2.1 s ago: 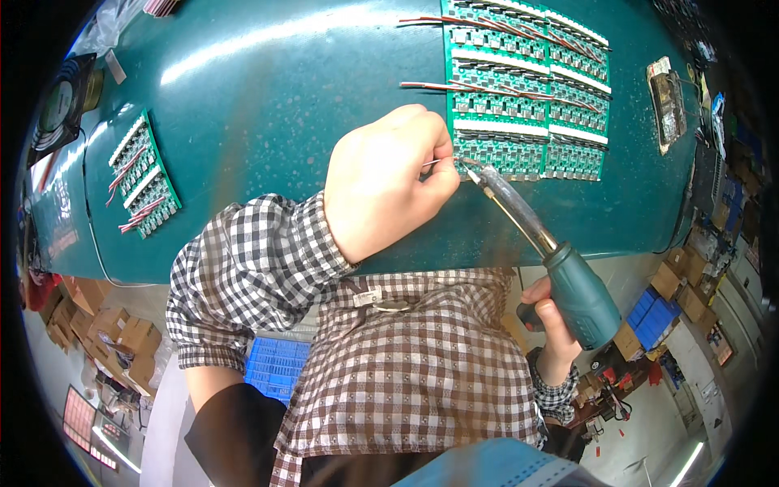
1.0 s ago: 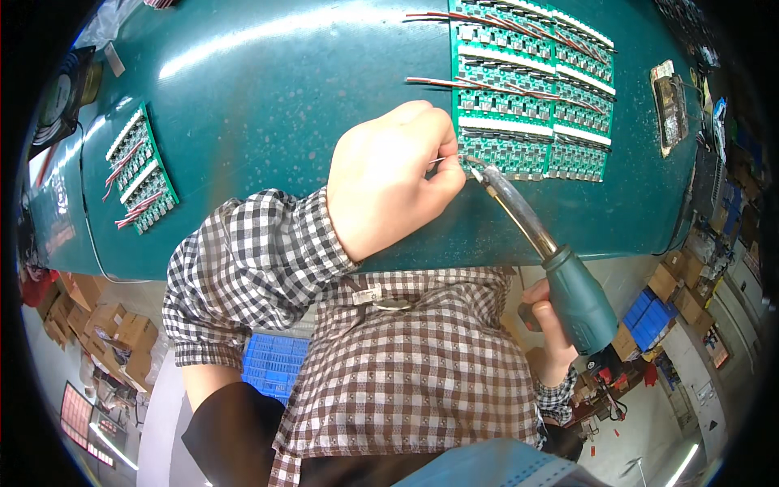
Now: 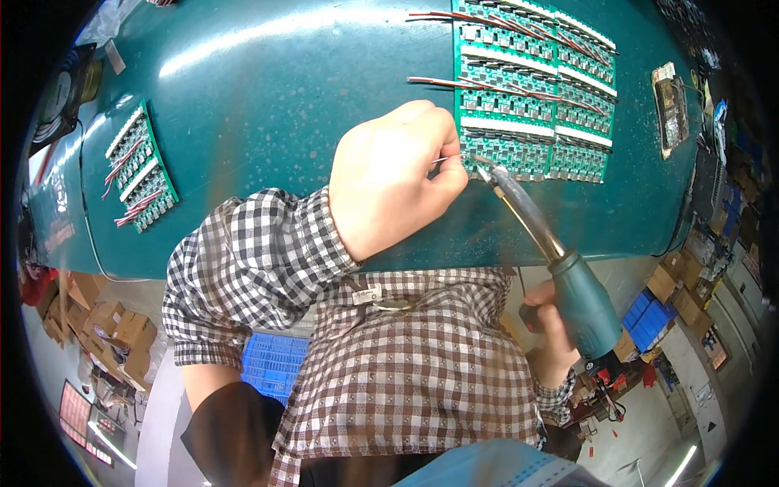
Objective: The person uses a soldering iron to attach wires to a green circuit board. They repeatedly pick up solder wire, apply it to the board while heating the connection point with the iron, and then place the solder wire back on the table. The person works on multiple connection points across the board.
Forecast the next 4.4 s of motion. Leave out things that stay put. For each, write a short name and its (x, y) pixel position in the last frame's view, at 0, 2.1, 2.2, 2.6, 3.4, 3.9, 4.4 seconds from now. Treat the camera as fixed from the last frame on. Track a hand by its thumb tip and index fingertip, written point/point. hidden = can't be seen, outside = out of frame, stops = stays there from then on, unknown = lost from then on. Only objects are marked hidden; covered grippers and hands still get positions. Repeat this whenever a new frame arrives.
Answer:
green soldering gun: (568, 269) (567, 270) (567, 270) (580, 269) (650, 256) (691, 226) (673, 232)
left hand: (443, 156)/(441, 152) (445, 158)/(441, 152) (445, 158)/(441, 152) (445, 159)/(440, 153) outside outside outside
right hand: (526, 308)/(551, 272) (526, 308)/(551, 275) (526, 307)/(550, 275) (556, 308)/(556, 270) (641, 275)/(628, 239) (679, 228)/(678, 219) (671, 254)/(654, 225)

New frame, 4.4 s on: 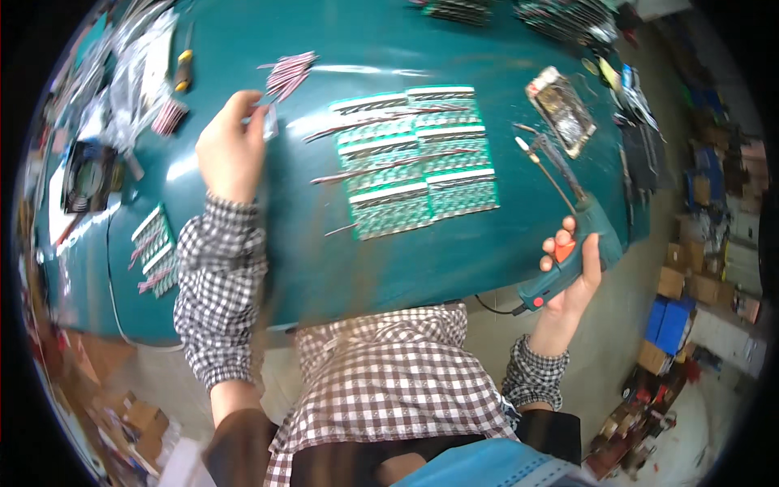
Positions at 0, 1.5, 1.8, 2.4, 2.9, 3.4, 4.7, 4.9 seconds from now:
green soldering gun: (589, 215) (497, 196) (495, 203) (525, 242) (522, 247) (519, 261) (507, 270) (504, 274)
short red and white wire: (260, 107) (434, 248) (417, 255) (355, 227) (353, 225) (358, 222) stops
left hand: (263, 107)/(256, 96) (417, 258)/(420, 250) (425, 257)/(419, 250) (366, 225)/(359, 223) (361, 225)/(356, 222) (366, 222)/(359, 220) stops
right hand: (595, 235)/(568, 220) (444, 244)/(468, 204) (447, 247)/(467, 213) (541, 267)/(503, 253) (538, 276)/(502, 260) (523, 291)/(500, 267) (498, 308)/(495, 276) (492, 309)/(490, 280)

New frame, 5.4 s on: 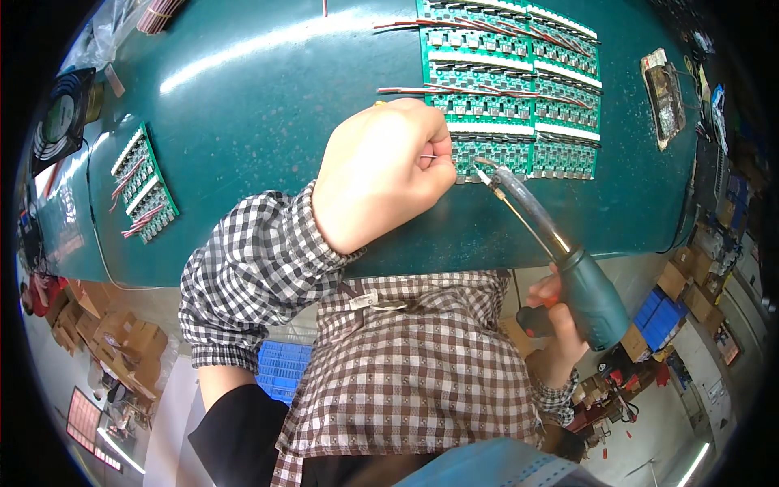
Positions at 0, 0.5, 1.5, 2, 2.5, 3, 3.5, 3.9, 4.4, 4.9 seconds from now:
green soldering gun: (576, 265) (564, 265) (560, 266) (566, 267) (566, 271) (575, 265) (566, 268) stops
right hand: (554, 308)/(552, 263) (526, 309)/(545, 276) (519, 308)/(538, 281) (524, 311)/(540, 285) (524, 309)/(541, 285) (545, 309)/(550, 275) (541, 309)/(544, 266) (538, 307)/(549, 262) (531, 306)/(546, 267) (526, 309)/(540, 287)

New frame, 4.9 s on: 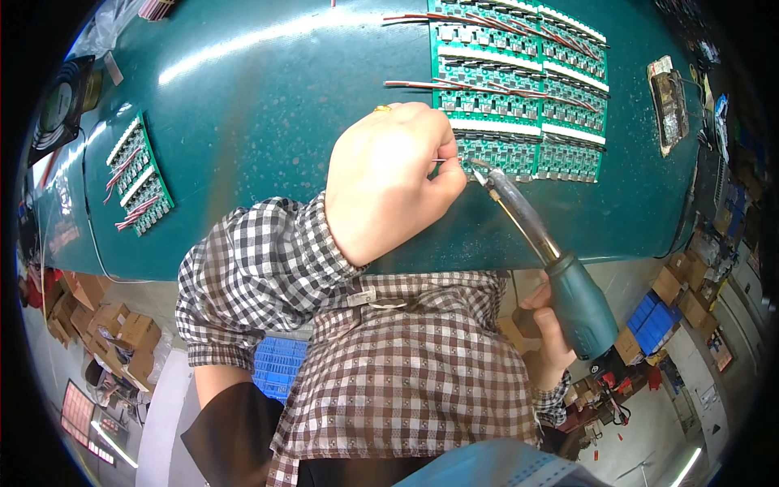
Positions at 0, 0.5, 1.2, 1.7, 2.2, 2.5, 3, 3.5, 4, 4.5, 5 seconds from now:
green soldering gun: (565, 270) (568, 271) (608, 261) (704, 235) (624, 266) (610, 267) (631, 269) (672, 214) (677, 219) (696, 203) (700, 206)
short red and white wire: (441, 159) (439, 159) (436, 158) (423, 159) hidden hidden hidden hidden hidden hidden hidden
left hand: (441, 157)/(439, 155) (441, 156)/(438, 155) (436, 153)/(431, 153) (424, 160)/(422, 149) (549, 185)/(546, 164) (527, 167)/(535, 169) (437, 143)/(434, 118) (422, 137)/(423, 126) (412, 112)/(412, 108) (392, 106)/(391, 101) (393, 106)/(392, 98)
right hand: (526, 310)/(540, 288) (527, 310)/(553, 273) (597, 299)/(585, 256) (689, 231)/(689, 223) (624, 306)/(596, 267) (607, 309)/(578, 269) (624, 304)/(606, 265) (669, 233)/(687, 211) (683, 239)/(692, 214) (695, 212)/(683, 200) (688, 216)/(690, 208)

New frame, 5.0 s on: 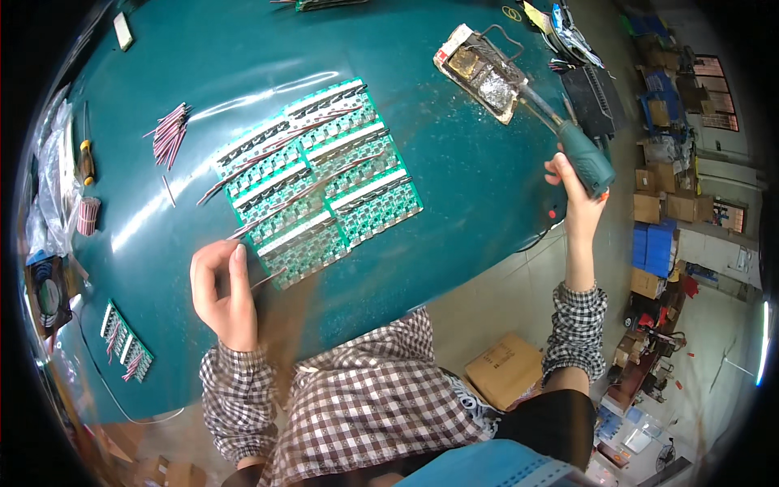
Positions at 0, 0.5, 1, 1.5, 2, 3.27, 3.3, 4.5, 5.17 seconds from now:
green soldering gun: (571, 135) (594, 198) (588, 158) (586, 169) (584, 205) (448, 277) (446, 277) (427, 290) (424, 292)
left hand: (234, 252)/(231, 248) (242, 255)/(237, 246) (250, 257)/(241, 251) (248, 257)/(243, 252) (261, 263)/(252, 255) (284, 268)/(279, 267) stops
right hand: (561, 156)/(564, 145) (597, 212)/(574, 206) (582, 174)/(567, 169) (583, 177)/(565, 177) (592, 224)/(561, 220) (446, 318)/(438, 286) (444, 318)/(436, 287) (415, 336)/(420, 298) (411, 338)/(418, 300)

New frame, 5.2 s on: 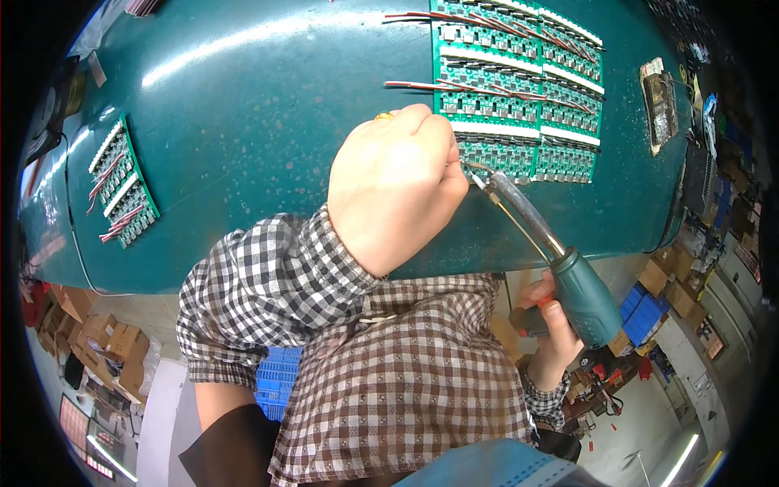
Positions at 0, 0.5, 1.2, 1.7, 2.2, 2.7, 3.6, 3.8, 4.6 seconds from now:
green soldering gun: (570, 265) (569, 265) (572, 269) (568, 272) (568, 271) (565, 271) (582, 268) (603, 264) (641, 220)
short red and white wire: hidden hidden hidden hidden (447, 166) (449, 166) (444, 166) (442, 165) (414, 167)
left hand: (440, 158)/(440, 156) (439, 159)/(440, 157) (440, 159)/(438, 157) (437, 161)/(437, 158) (439, 161)/(439, 159) (442, 161)/(442, 159) (442, 164)/(440, 162) (443, 164)/(441, 159) (314, 13)/(294, 16)
right hand: (544, 306)/(550, 267) (542, 304)/(549, 269) (543, 309)/(549, 275) (541, 309)/(549, 272) (536, 308)/(539, 290) (540, 305)/(545, 271) (558, 309)/(557, 269) (589, 298)/(574, 258) (640, 237)/(621, 214)

